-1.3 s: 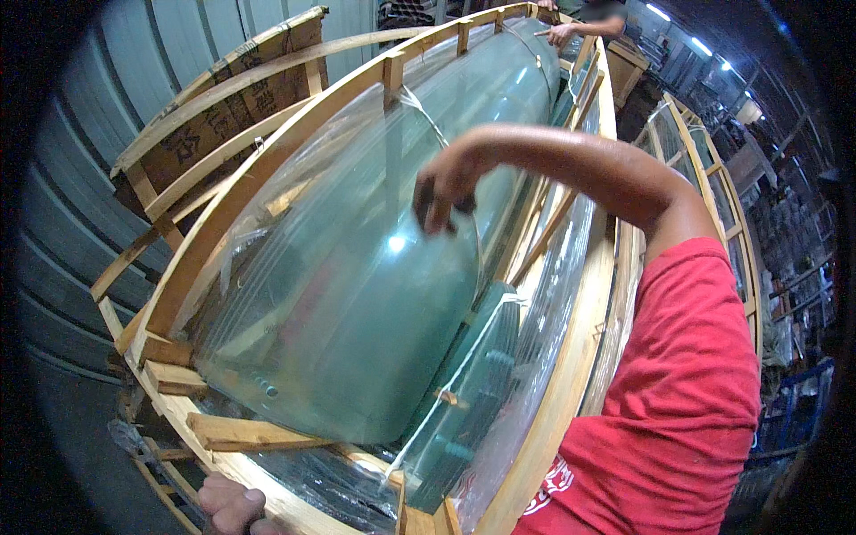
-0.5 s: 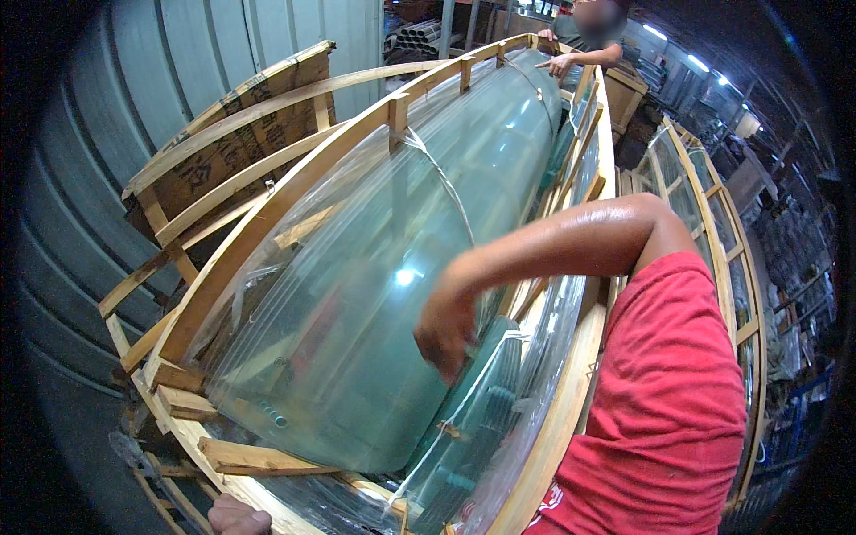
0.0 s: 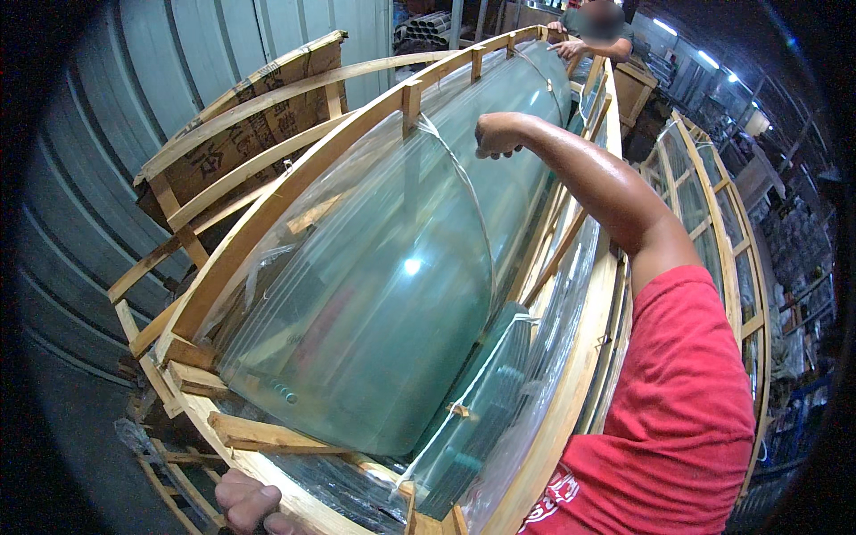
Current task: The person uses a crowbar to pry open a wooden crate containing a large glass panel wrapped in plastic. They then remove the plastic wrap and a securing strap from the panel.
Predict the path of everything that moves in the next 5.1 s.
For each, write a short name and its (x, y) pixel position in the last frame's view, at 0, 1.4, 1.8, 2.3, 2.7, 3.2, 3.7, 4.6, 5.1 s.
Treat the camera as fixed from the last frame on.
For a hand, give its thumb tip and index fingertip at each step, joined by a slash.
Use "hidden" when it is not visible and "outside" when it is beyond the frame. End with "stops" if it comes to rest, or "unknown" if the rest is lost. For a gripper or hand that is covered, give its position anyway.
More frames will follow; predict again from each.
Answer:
white tie strap: (464, 181) (460, 193) (467, 181) (465, 192) (467, 187) (470, 190) (460, 206) (461, 198) (461, 198)
left hand: (279, 523)/(271, 490) (279, 525)/(273, 498) (276, 526)/(270, 498) (270, 531)/(258, 494) (268, 529)/(258, 495) (273, 526)/(265, 497) (274, 530)/(261, 499) (271, 515)/(263, 488) (241, 454)/(252, 452)
right hand: (480, 159)/(491, 158) (467, 165)/(451, 170) (462, 158)/(465, 155) (460, 165)/(447, 164) (461, 153)/(452, 149) (452, 157)/(453, 162) (470, 218)/(461, 219) (531, 211)/(512, 196) (516, 288)/(522, 269)

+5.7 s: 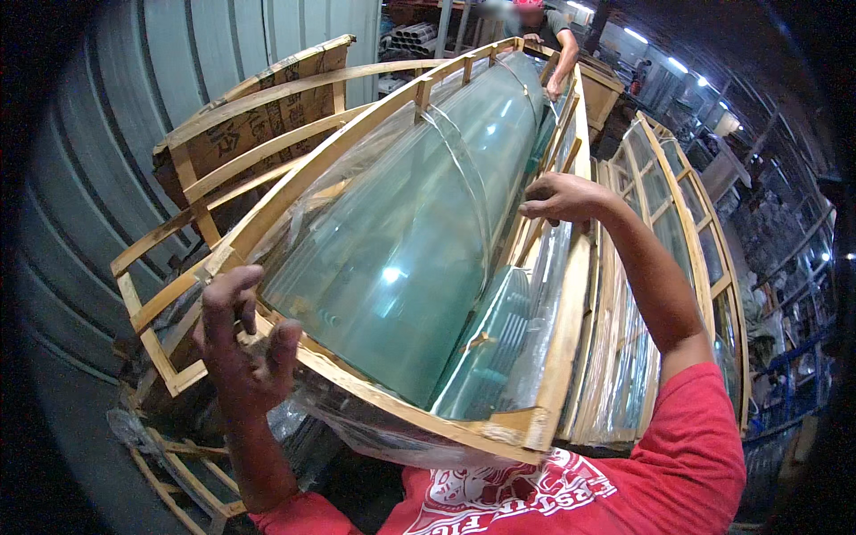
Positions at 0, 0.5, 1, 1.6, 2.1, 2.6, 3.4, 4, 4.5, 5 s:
left hand: (289, 317)/(253, 276) (318, 298)/(305, 291) (304, 300)/(304, 278) (304, 300)/(298, 279) (297, 297)/(295, 280) (300, 296)/(297, 281) (167, 316)/(167, 294) (270, 424)/(257, 418) (216, 164)/(227, 158) (384, 120)/(390, 122)
right hand: (522, 212)/(542, 215) (534, 199)/(547, 196) (535, 190)/(549, 182) (533, 182)/(549, 179) (534, 181)/(541, 182) (534, 181)/(543, 180) (528, 178)/(535, 177) (528, 178)/(538, 182) (553, 180)/(562, 181) (583, 204)/(606, 180)

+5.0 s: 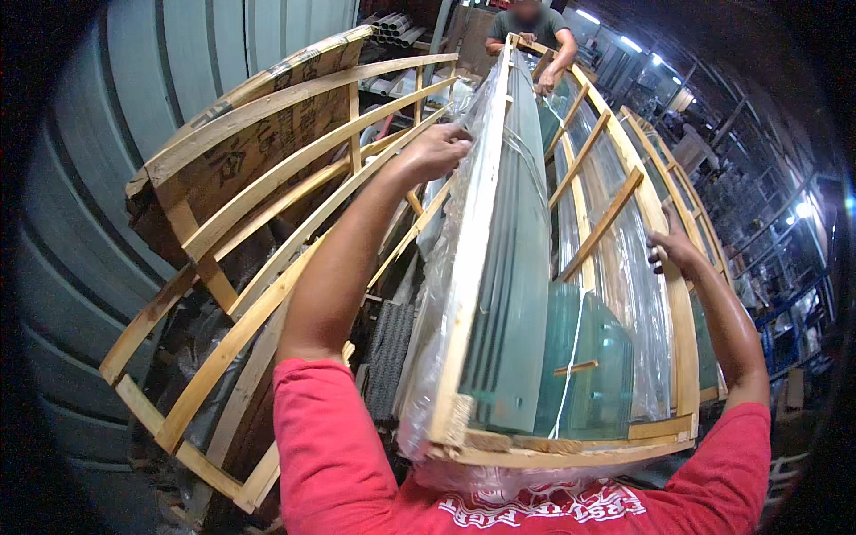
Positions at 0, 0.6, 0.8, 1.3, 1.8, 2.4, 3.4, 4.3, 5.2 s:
white tie strap: (524, 155) hidden hidden hidden (480, 129) (488, 125) (500, 124) (526, 164) (526, 164)
clear plastic wrap: (435, 281) (441, 280) (440, 268) (455, 242) (440, 278) stops
left hand: (475, 147)/(471, 146) (446, 193)/(460, 182) (473, 153)/(477, 140) (499, 139)/(493, 127) (484, 128)/(480, 131) (486, 121)/(490, 122) (504, 127)/(502, 122) (375, 379)/(403, 325) (418, 397)/(410, 355)
right hand: (649, 235)/(660, 210) (656, 243)/(668, 210) (655, 243)/(669, 215) (653, 240)/(669, 209) (653, 240)/(667, 212) (654, 242)/(668, 216) (655, 239)/(669, 216) (667, 233)/(664, 228) (615, 348)/(600, 306)

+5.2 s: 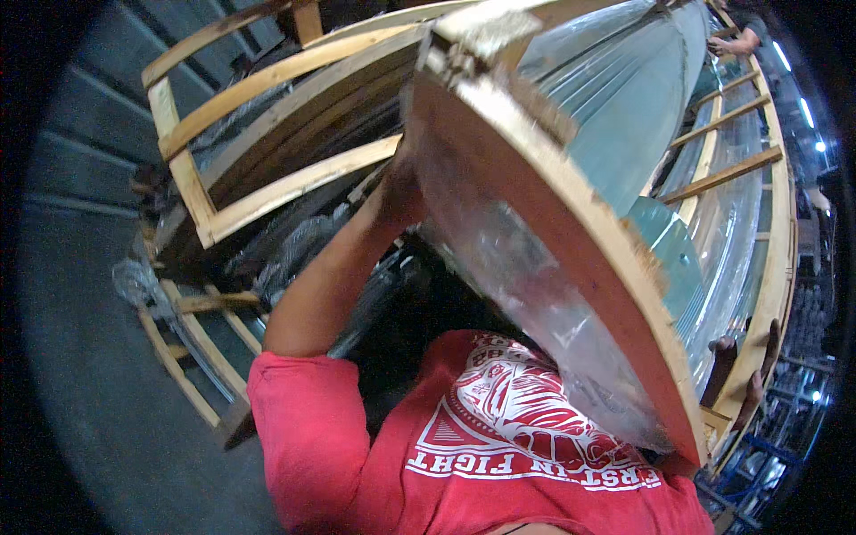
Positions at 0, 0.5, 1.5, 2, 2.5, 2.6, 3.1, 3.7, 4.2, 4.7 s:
white tie strap: (675, 62) (675, 62) (675, 62) (675, 62) (675, 62) (675, 62) (675, 62) (669, 40) (664, 22) (663, 25)
left hand: (444, 129)/(465, 110) (446, 110)/(460, 100) (421, 117)/(436, 121) (417, 116)/(431, 131) (407, 136)/(422, 155) (414, 136)/(428, 154) (414, 123)/(434, 147) outside (666, 21)/(668, 17) (664, 24)/(662, 21)
right hand: (695, 263)/(697, 211) (674, 260)/(676, 204) (752, 378)/(770, 315) (747, 381)/(760, 319) (743, 390)/(759, 333) (741, 389)/(758, 337) (742, 384)/(756, 348) (720, 409)/(751, 362) (729, 410)/(757, 374) (733, 408)/(758, 372)

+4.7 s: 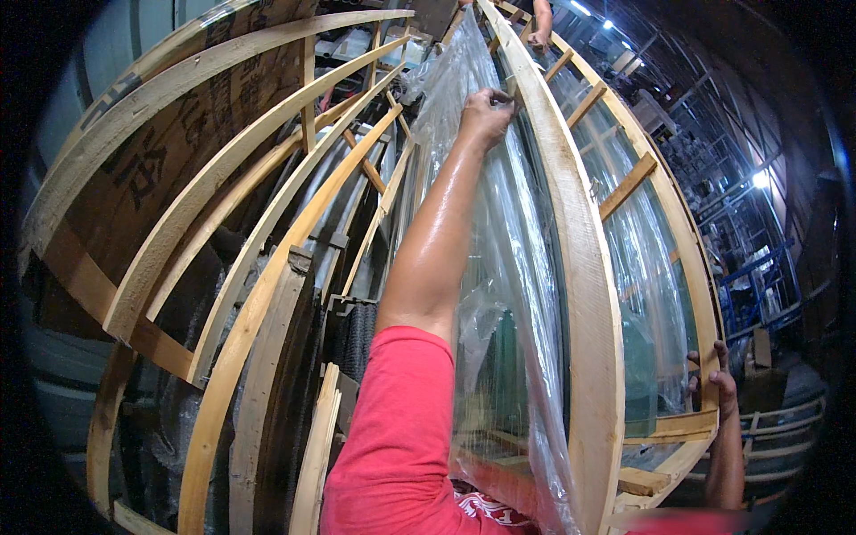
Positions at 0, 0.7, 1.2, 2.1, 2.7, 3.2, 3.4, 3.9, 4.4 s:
white tie strap: (506, 102) (502, 76) (513, 78) (514, 84) stops
left hand: (514, 108)/(506, 100) (512, 85)/(504, 85) (515, 86)/(501, 81) (512, 95)/(507, 76) (509, 94)/(513, 88) (507, 95)/(504, 90) (507, 95)/(505, 91) (515, 90)/(504, 86) (515, 93)/(502, 91)
right hand: (714, 377)/(716, 338) (741, 329)/(741, 304) (516, 90)/(514, 63) (517, 61)/(526, 64) (520, 62)/(507, 51) (523, 64)/(510, 54) (522, 67)/(509, 59) (525, 63)/(511, 47) (526, 63)/(511, 50)

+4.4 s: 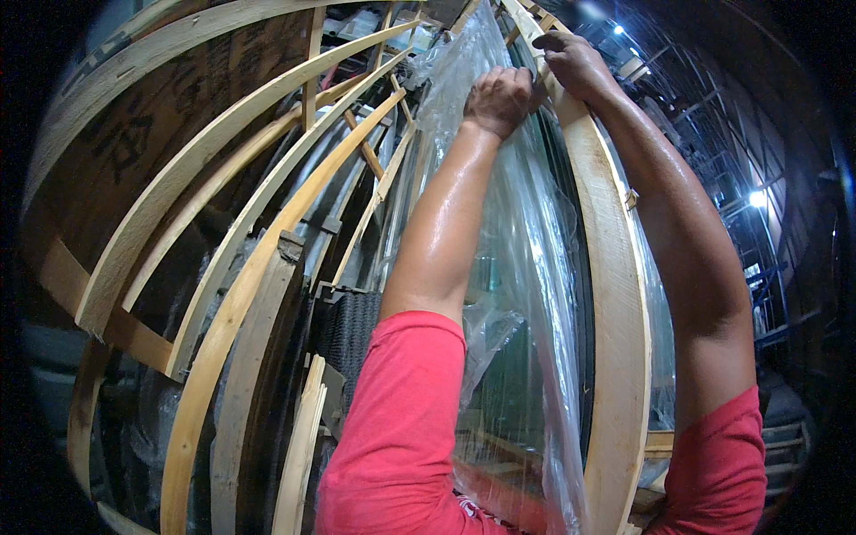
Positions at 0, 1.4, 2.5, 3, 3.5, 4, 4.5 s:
white tie strap: (534, 80) (533, 93) (512, 83) (522, 81) (524, 94) (540, 80) (541, 71)
left hand: (535, 87)/(521, 83) (528, 86)/(528, 89) (509, 88)/(501, 83) (529, 99)/(522, 91) (522, 107)/(518, 102) (535, 88)/(530, 85) (542, 80)/(531, 82)
right hand: (551, 57)/(535, 42) (551, 54)/(538, 44) (552, 53)/(539, 43) (522, 81)/(527, 68) (534, 79)/(531, 65) (546, 59)/(555, 57) (547, 58)/(552, 55)

